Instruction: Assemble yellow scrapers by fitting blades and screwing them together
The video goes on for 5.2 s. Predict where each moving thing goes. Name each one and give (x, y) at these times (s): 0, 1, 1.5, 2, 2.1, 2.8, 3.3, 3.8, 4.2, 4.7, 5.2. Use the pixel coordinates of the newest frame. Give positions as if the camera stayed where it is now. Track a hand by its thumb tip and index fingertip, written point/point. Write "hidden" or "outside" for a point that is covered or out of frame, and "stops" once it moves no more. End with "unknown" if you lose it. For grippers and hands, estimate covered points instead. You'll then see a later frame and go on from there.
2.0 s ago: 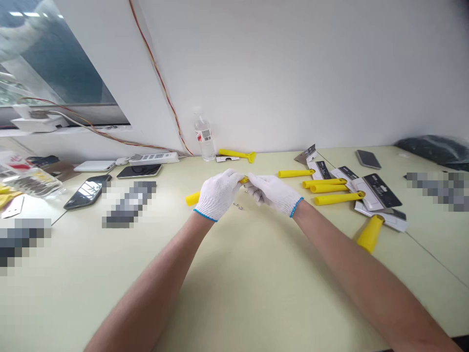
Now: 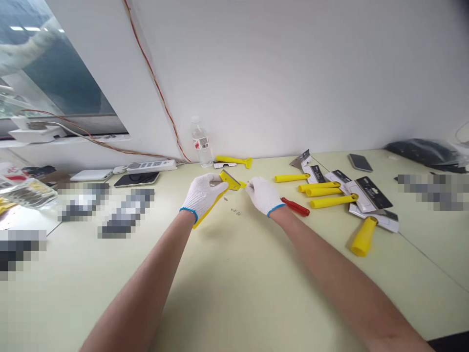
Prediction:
yellow scraper with blade: (217, 197) (236, 183) (227, 202) (211, 196) (209, 195) (212, 195) (216, 183) stops
red-handled screwdriver: (284, 201) (284, 201) (282, 199) (281, 198) (275, 190) (260, 201) (261, 203) stops
left hand: (229, 185)/(228, 184) (244, 187)/(241, 185) (241, 190)/(238, 193) (222, 182)/(219, 185) (220, 182)/(217, 185) (223, 182)/(221, 182) (219, 183)/(219, 180) stops
right hand: (249, 186)/(251, 191) (242, 180)/(248, 179) (247, 175)/(251, 178) (283, 198)/(290, 199) (279, 196)/(285, 200) (265, 207)/(268, 209) (264, 212)/(271, 216) unknown

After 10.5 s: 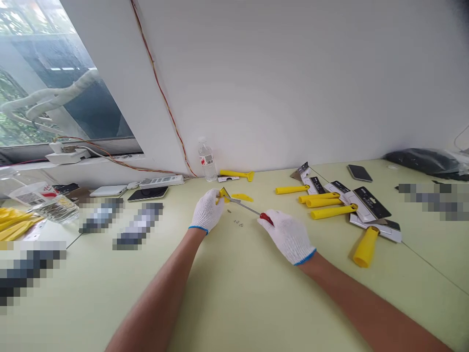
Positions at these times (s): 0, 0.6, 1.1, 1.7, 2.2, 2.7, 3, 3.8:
yellow scraper with blade: (219, 198) (218, 198) (218, 196) (219, 197) (220, 197) (215, 191) (231, 198) (213, 192)
red-handled screwdriver: (259, 214) (257, 217) (256, 215) (258, 217) (260, 215) (280, 207) (271, 206) (271, 206)
left hand: (221, 199)/(221, 197) (221, 199)/(222, 197) (221, 198)/(222, 196) (222, 199)/(223, 198) (222, 200)/(223, 199) (220, 194)/(219, 191) (234, 201)/(234, 197) (217, 194)/(213, 202)
right hand: (260, 220)/(268, 224) (258, 220)/(265, 226) (255, 217)/(268, 228) (258, 213)/(264, 229) (262, 215)/(267, 232) (275, 206)/(284, 211) (245, 192)/(244, 202) (232, 182)/(237, 178)

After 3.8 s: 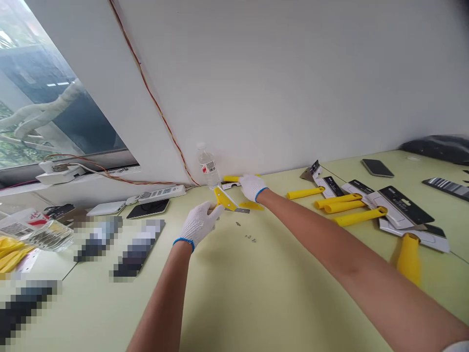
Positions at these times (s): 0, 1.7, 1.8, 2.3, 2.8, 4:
yellow scraper with blade: (219, 203) (191, 208) (188, 201) (176, 204) (205, 203) (246, 224)
black and white packaging card: (232, 185) hidden (240, 194) (239, 215) (236, 218) (235, 206)
left hand: (225, 206)/(220, 215) (195, 190)/(193, 191) (189, 186)/(189, 188) (173, 180)/(171, 185) (210, 184)/(204, 188) unknown

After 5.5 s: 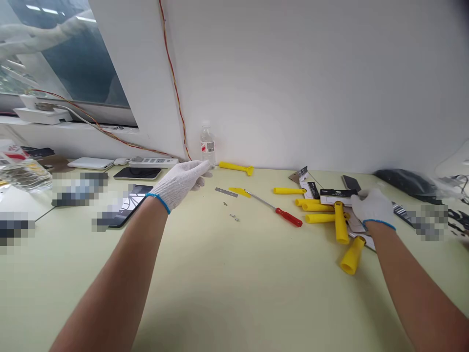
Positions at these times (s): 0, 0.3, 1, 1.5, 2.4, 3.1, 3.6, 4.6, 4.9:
yellow scraper handle: (237, 167) (237, 167) (233, 166) (225, 179) (203, 170) (203, 177) (221, 184) (227, 194) (227, 195)
grey metal blade: (226, 192) (226, 192) (226, 192) (225, 191) (224, 191) (236, 185) (248, 184) (239, 190) (239, 190)
left hand: (211, 167)/(211, 170) (216, 174)/(216, 177) (209, 174)/(207, 182) (227, 186)/(222, 193) (209, 175)/(204, 181) (212, 177)/(207, 185) (226, 186)/(223, 193) (233, 192)/(226, 203) (232, 192)/(226, 203)

